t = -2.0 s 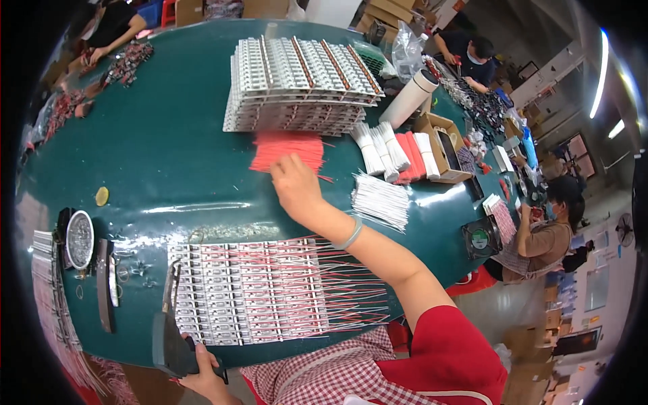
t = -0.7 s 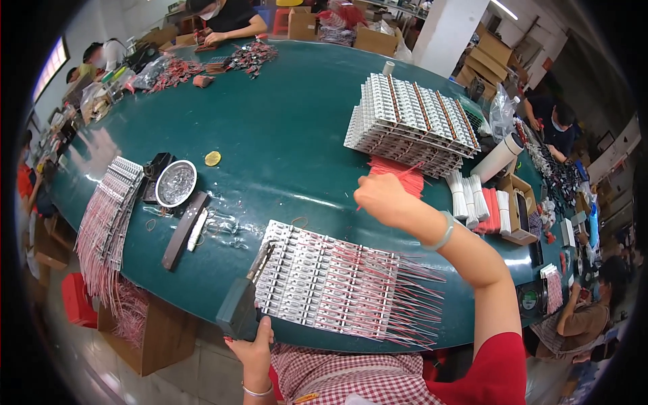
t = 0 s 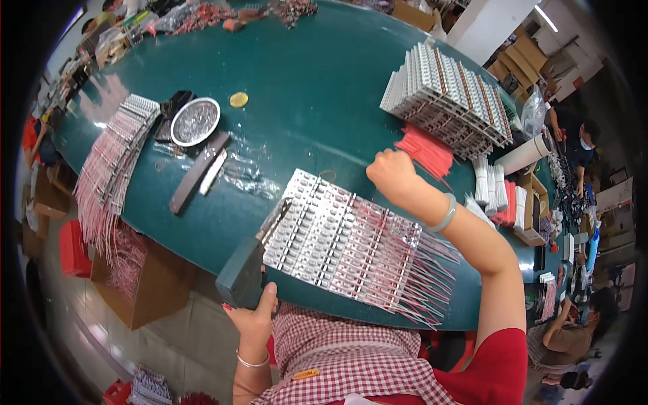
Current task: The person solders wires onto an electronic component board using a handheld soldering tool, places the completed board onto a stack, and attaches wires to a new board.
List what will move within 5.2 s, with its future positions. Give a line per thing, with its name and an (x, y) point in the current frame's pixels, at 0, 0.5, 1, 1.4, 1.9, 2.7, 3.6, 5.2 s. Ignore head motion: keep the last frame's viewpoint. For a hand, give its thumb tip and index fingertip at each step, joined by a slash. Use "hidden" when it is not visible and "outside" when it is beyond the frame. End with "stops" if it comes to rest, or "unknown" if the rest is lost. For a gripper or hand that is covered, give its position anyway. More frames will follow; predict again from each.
dark green soldering gun: (244, 268) (249, 267) (271, 267) (279, 265) (269, 270) (274, 273) (268, 282) (268, 293)
small bunch of red wires: (396, 170) (370, 207) (356, 213) (354, 214) (355, 214) (352, 218) (351, 220) (346, 232)
left hand: (272, 284)/(257, 267) (274, 285)/(255, 261) (288, 280)/(276, 271) (292, 280)/(283, 269) (288, 282)/(278, 270) (288, 286)/(277, 274) (285, 292)/(275, 280) (282, 304)/(273, 293)
right hand: (383, 179)/(382, 177) (347, 208)/(340, 205) (339, 220)/(330, 211) (339, 224)/(330, 210) (337, 223)/(330, 211) (334, 228)/(329, 214) (333, 230)/(328, 215) (328, 243)/(321, 228)

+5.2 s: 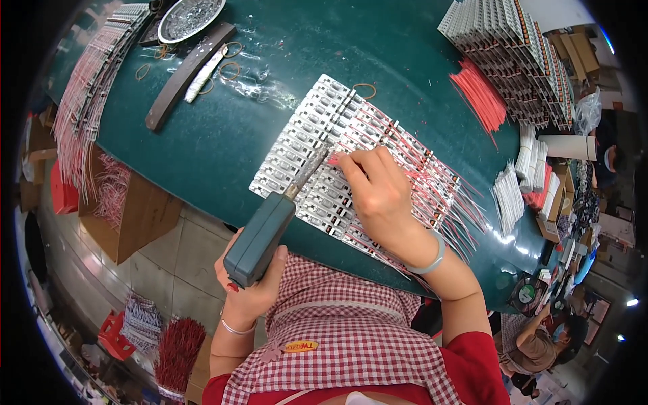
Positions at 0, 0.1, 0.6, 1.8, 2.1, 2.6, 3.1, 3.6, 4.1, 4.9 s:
dark green soldering gun: (263, 234) (265, 234) (253, 244) (253, 250) (252, 253) (260, 251) (247, 259) (253, 259) (258, 258) (249, 266)
small bunch of red wires: (377, 168) (376, 169) (376, 169) (371, 179) (370, 184) (367, 186) (366, 186) (362, 193) (361, 193) (358, 201)
left hand: (280, 250)/(270, 235) (282, 251)/(271, 237) (275, 255)/(265, 241) (275, 260)/(264, 245) (272, 265)/(261, 247) (274, 265)/(267, 251) (269, 270)/(258, 254) (270, 273)/(260, 258) (271, 274)/(262, 259) (267, 278)/(256, 264)
right hand: (351, 177)/(346, 157) (350, 177)/(345, 157) (349, 176)/(346, 158) (344, 185)/(341, 166) (345, 191)/(340, 171) (342, 194)/(336, 173) (342, 194)/(334, 173) (340, 198)/(328, 181) (335, 201)/(330, 180) (336, 206)/(323, 189)

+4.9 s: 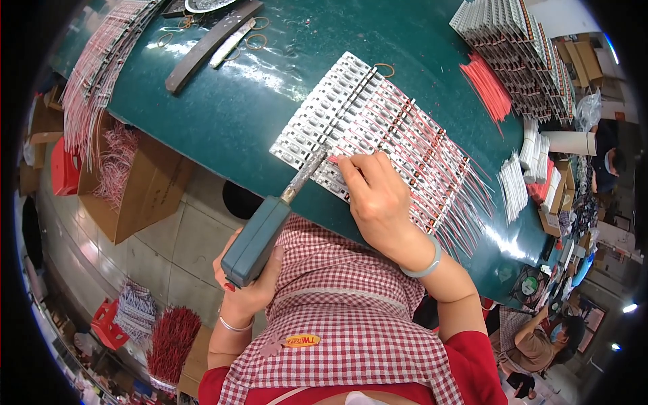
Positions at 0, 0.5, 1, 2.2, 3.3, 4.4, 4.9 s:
dark green soldering gun: (260, 236) (266, 236) (252, 244) (248, 251) (223, 253) (253, 173) (260, 167)
white circuit board panel: (369, 149) (369, 149) (369, 149) (369, 149) (369, 149) (388, 169) (394, 178)
small bunch of red wires: (376, 171) (374, 172) (374, 174) (370, 182) (368, 195) hidden hidden
left hand: (278, 250)/(267, 234) (278, 252)/(269, 237) (274, 258)/(262, 240) (270, 264)/(260, 249) (254, 266)/(230, 243) (287, 198)/(258, 159) (290, 197)/(269, 160)
right hand: (353, 177)/(342, 157) (352, 178)/(340, 159) (347, 178)/(343, 159) (345, 182)/(336, 167) (342, 201)/(336, 178) (376, 201)/(377, 179) (494, 187)/(499, 180)

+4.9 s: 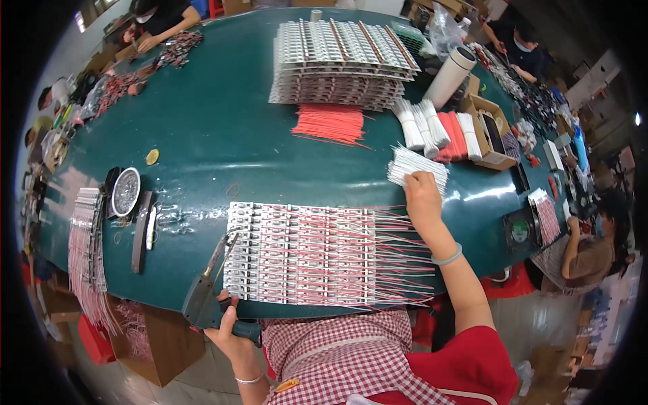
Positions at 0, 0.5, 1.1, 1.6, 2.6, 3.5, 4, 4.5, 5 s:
dark green soldering gun: (204, 299) (203, 309) (177, 340) (186, 316) (239, 277) (239, 287) (240, 289) (246, 288) (243, 298)
small bunch of white wires: (417, 176) (417, 168) (330, 162) (332, 167) (303, 208) stops
left hand: (230, 309)/(210, 291) (230, 316)/(205, 300) (205, 347)/(173, 324) (212, 323)/(187, 302) (254, 288)/(242, 280) (255, 294)/(245, 286) (255, 297)/(245, 287) (258, 299)/(248, 291) (257, 306)/(249, 296)
right hand: (408, 188)/(407, 179) (414, 174)/(409, 173) (325, 191)/(320, 188) (314, 190)/(311, 189) (292, 222)/(277, 210) (289, 225)/(277, 211) (288, 230)/(274, 215) stops

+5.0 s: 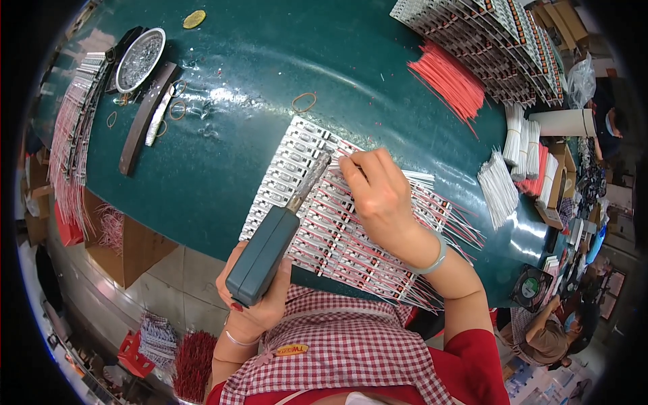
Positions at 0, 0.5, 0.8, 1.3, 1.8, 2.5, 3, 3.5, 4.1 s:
dark green soldering gun: (266, 250) (266, 251) (272, 248) (268, 254) (267, 255) (265, 260) (266, 263) (259, 271) (270, 269)
small bunch of white wires: (386, 171) (382, 180) (381, 180) (380, 180) (380, 180) (377, 189) (375, 187) (372, 197) (371, 197)
left hand: (281, 264)/(275, 251) (280, 267)/(273, 253) (281, 265)/(274, 251) (282, 267)/(274, 257) (281, 267)/(273, 256) (280, 274)/(269, 261) (279, 276)/(271, 265) (277, 282)/(265, 267) (278, 281)/(271, 271)
right hand: (352, 182)/(348, 160) (351, 191)/(345, 167) (349, 191)/(343, 168) (349, 192)/(344, 171) (348, 193)/(343, 171) (345, 201)/(339, 177) (344, 203)/(339, 178) (342, 208)/(335, 186) (341, 210)/(333, 188)

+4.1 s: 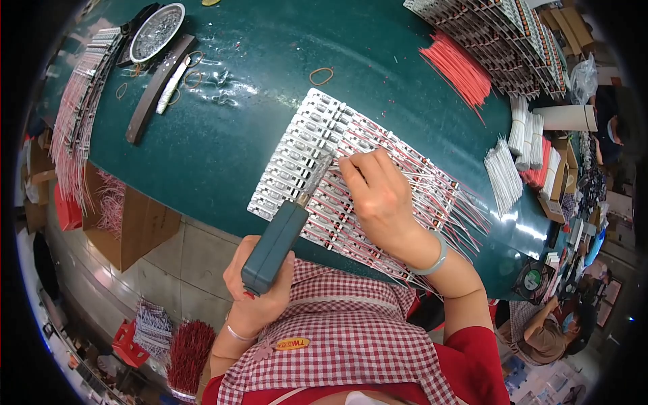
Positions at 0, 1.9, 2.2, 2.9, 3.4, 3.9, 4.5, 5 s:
dark green soldering gun: (277, 243) (264, 262) (270, 259) (258, 268) (268, 266) (254, 277) (265, 273) (253, 279)
small bunch of white wires: (384, 171) (375, 190) (375, 189) (372, 198) (370, 199) (370, 202) (366, 207) (366, 208)
left hand: (286, 257)/(279, 245) (277, 273)/(270, 260) (278, 270)/(273, 261) (275, 279)/(266, 265) (276, 277)/(269, 265) (271, 285)/(261, 269) (274, 286)/(265, 276) (271, 291)/(261, 277)
right hand: (353, 184)/(346, 161) (344, 199)/(338, 177) (343, 199)/(335, 177) (341, 208)/(335, 186) (341, 205)/(329, 186) (340, 210)/(331, 190) (334, 215)/(326, 196) (338, 214)/(325, 195)

